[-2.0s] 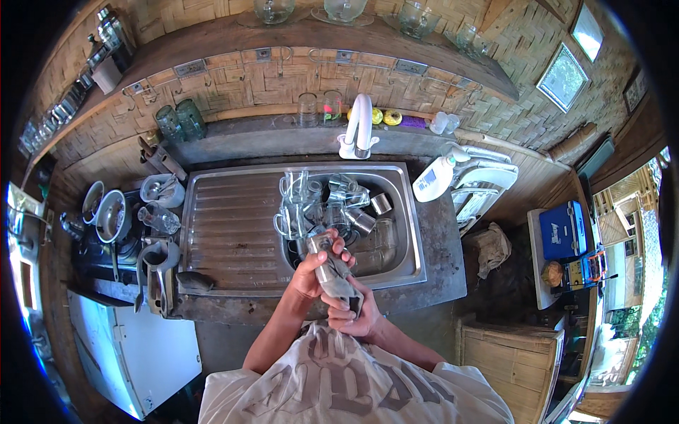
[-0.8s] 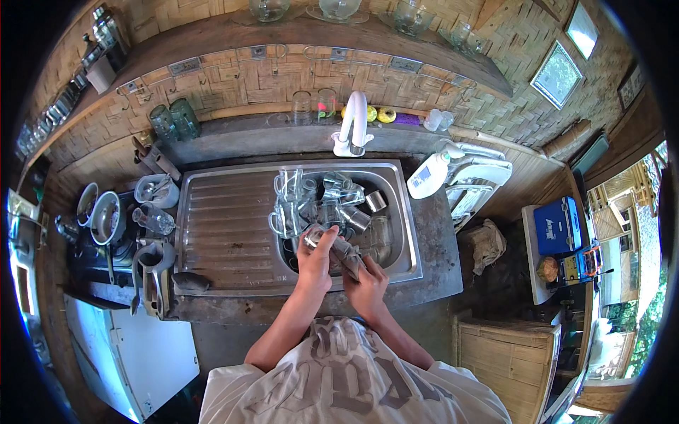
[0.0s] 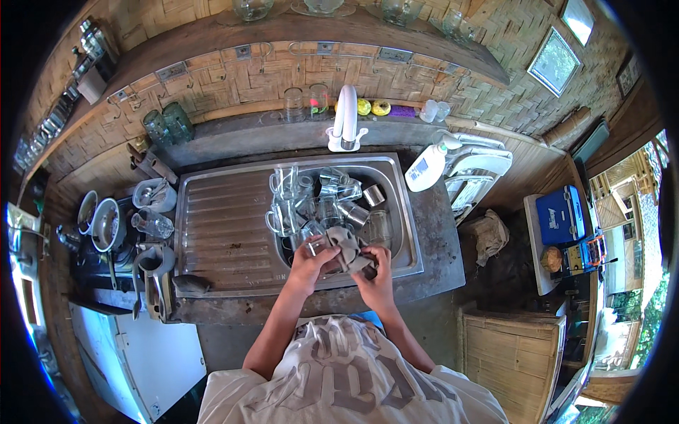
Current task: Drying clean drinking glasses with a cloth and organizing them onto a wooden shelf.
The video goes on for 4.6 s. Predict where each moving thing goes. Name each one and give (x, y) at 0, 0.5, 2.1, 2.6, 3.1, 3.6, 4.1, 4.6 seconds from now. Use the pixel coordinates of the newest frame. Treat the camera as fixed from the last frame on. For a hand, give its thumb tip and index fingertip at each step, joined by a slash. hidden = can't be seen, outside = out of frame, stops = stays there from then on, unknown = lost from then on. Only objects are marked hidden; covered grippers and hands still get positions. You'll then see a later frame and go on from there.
clear drinking glass: (316, 247) (308, 251) (322, 261) (305, 259) (306, 252) (319, 255) (334, 258) (352, 262)
grey drying cloth: (349, 251) (345, 269) (354, 254) (343, 263) (385, 230) (348, 233) (334, 244) (323, 260)
left hand: (332, 247)/(329, 239) (329, 264)/(320, 244) (339, 274)/(335, 251) (318, 251)/(313, 233) (313, 242)/(309, 235) (306, 240)/(318, 237) (306, 236)/(326, 225) (306, 238)/(325, 232)
right hand: (355, 267)/(364, 252) (351, 265)/(355, 266) (357, 257)/(363, 237) (384, 244)/(348, 239) (391, 247)/(400, 218) (339, 270)/(332, 247) (327, 252)/(334, 232) (381, 246)/(348, 245)

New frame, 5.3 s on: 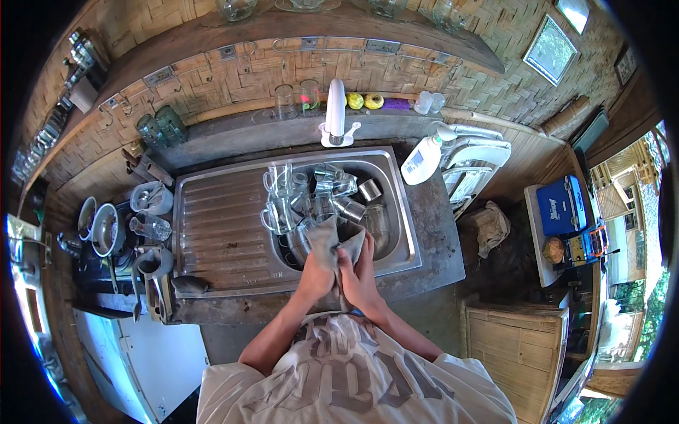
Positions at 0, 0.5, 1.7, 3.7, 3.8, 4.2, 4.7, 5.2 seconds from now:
clear drinking glass: hidden hidden (334, 259) (329, 272) (322, 281) (323, 275) (324, 267) (321, 269)
grey drying cloth: (333, 241) (339, 242) (321, 243) (324, 269) (329, 271) (336, 261) (315, 259) (313, 259)
left hand: (341, 251)/(341, 242) (341, 253)/(345, 258) (320, 239)/(339, 236) (319, 241)/(340, 251) (313, 275)/(321, 255) (309, 248)/(329, 249) (310, 240)/(330, 246) (309, 240)/(328, 245)
right hand: (342, 251)/(351, 231) (367, 228)/(353, 236) (343, 249)/(340, 232) (320, 293)/(329, 250) (309, 314)/(307, 264) (326, 322)/(320, 310) (320, 281)/(325, 248) (321, 283)/(325, 243)

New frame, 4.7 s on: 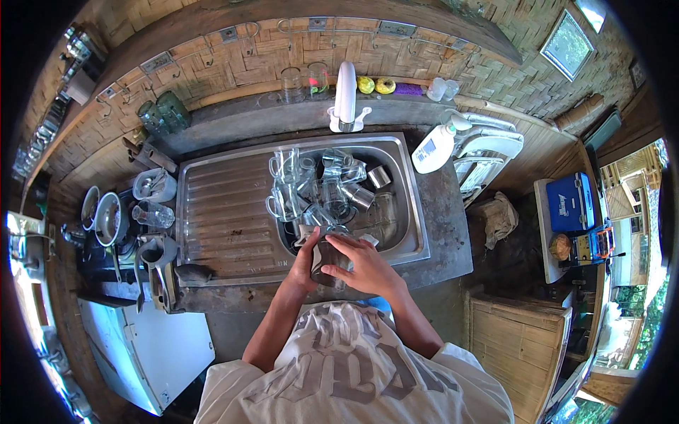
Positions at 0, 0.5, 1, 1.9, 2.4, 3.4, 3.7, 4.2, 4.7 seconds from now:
clear drinking glass: (330, 258) (327, 260) (329, 258) (332, 258) (338, 254) (337, 251) stops
grey drying cloth: (320, 248) (318, 248) (317, 246) (313, 242) (312, 235) (318, 234) (324, 235) (323, 241) (325, 241)
left hand: (316, 229)/(336, 236) (315, 228)/(334, 234) (306, 228)/(328, 235) (316, 231)/(336, 238) (317, 232)/(333, 243) (313, 229)/(320, 227) (319, 231)/(328, 230) stops
right hand: (325, 272)/(331, 237) (326, 274)/(332, 233) (325, 283)/(326, 235) (327, 281)/(331, 239) (331, 272)/(336, 232) (329, 264)/(337, 232) (332, 255)/(342, 224) (334, 261)/(341, 221) (334, 261)/(342, 224)

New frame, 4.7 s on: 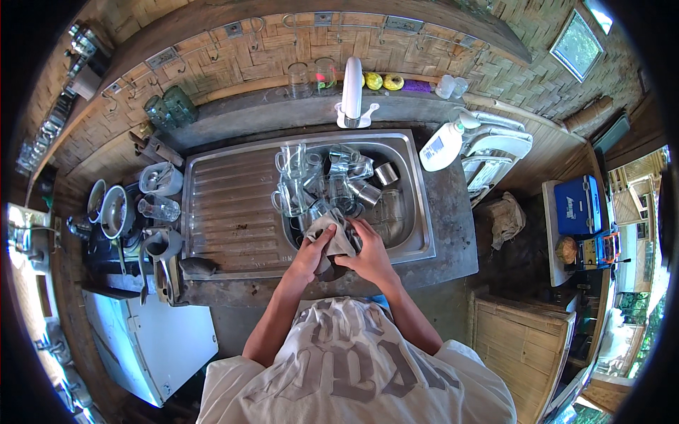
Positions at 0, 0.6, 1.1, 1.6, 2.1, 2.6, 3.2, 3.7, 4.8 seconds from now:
clear drinking glass: (342, 245) (328, 251) (335, 253) (348, 240) (348, 244) (338, 251) (331, 250) (345, 240) (334, 249)
grey drying cloth: (330, 237) (318, 237) (325, 237) (337, 246) (332, 244) (319, 247) (313, 252) (320, 248) (315, 252)
left hand: (332, 227)/(337, 226) (312, 220)/(322, 219) (315, 225)/(325, 221) (326, 229)/(341, 227) (326, 229)/(338, 226) (319, 232)/(326, 228) (302, 233)/(327, 229) (307, 230)/(327, 227) (309, 226)/(332, 226)
right hand: (338, 258)/(347, 220) (347, 289)/(343, 292) (348, 246)/(348, 221) (344, 258)/(346, 212) (339, 265)/(343, 217) (332, 266)/(334, 223) (322, 272)/(326, 227) (339, 253)/(350, 213) (330, 267)/(338, 221)

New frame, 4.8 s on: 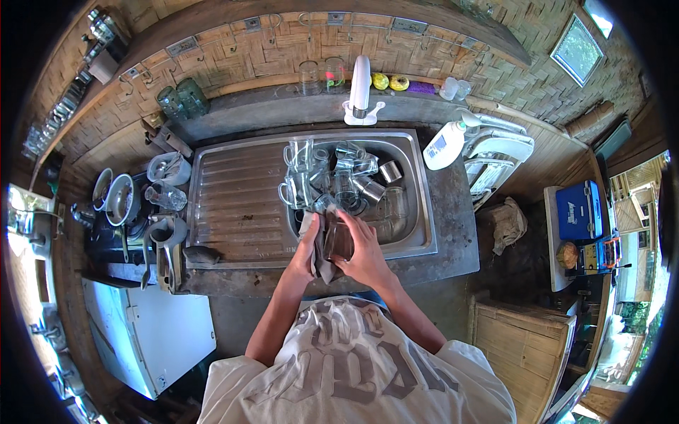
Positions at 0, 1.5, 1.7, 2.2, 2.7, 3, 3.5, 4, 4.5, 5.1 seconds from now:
clear drinking glass: (338, 240) (352, 228) (365, 223) (361, 231) (360, 231) (346, 228) (341, 230) (351, 228) (368, 237) (453, 238)
grey drying cloth: (319, 243) (314, 233) (316, 238) (322, 238) (319, 238) (322, 235) (313, 221) (325, 227) (342, 221) (448, 217)
left hand: (315, 216)/(336, 218) (326, 217)/(327, 215) (325, 218)/(326, 217) (322, 222)/(329, 220) (308, 216)/(324, 213) (310, 214)/(325, 209) (309, 205)/(325, 202) (320, 211)/(344, 213) (340, 213)/(348, 214) (437, 218)/(429, 219)
right hand: (334, 258)/(343, 211) (340, 225)/(355, 210) (349, 220)/(365, 206) (345, 232)/(361, 217) (374, 218)/(372, 214) (358, 222)/(362, 213) (330, 240)/(348, 216) (343, 242)/(359, 217) (362, 252)/(380, 230) (448, 240)/(454, 239)

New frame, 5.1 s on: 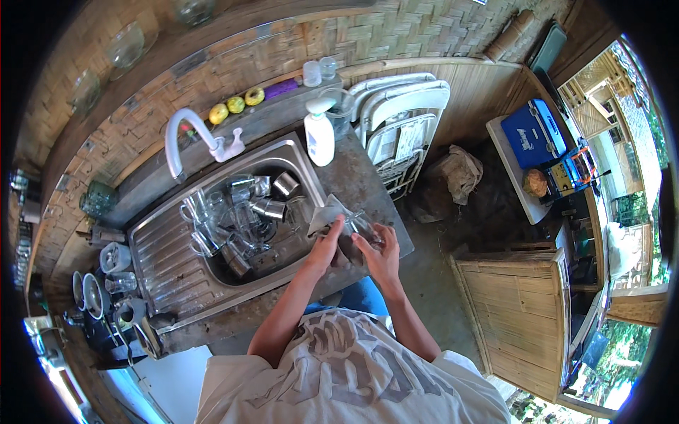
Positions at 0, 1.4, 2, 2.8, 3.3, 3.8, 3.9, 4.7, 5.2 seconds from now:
clear drinking glass: (363, 232) (257, 288) (28, 170) hidden hidden hidden hidden hidden hidden
grey drying cloth: (332, 220) (354, 227) stops
left hand: (336, 218)/(338, 218) (253, 294)/(243, 278) unknown
right hand: (354, 238)/(368, 230) (273, 308)/(258, 286) (77, 173)/(49, 120) unknown

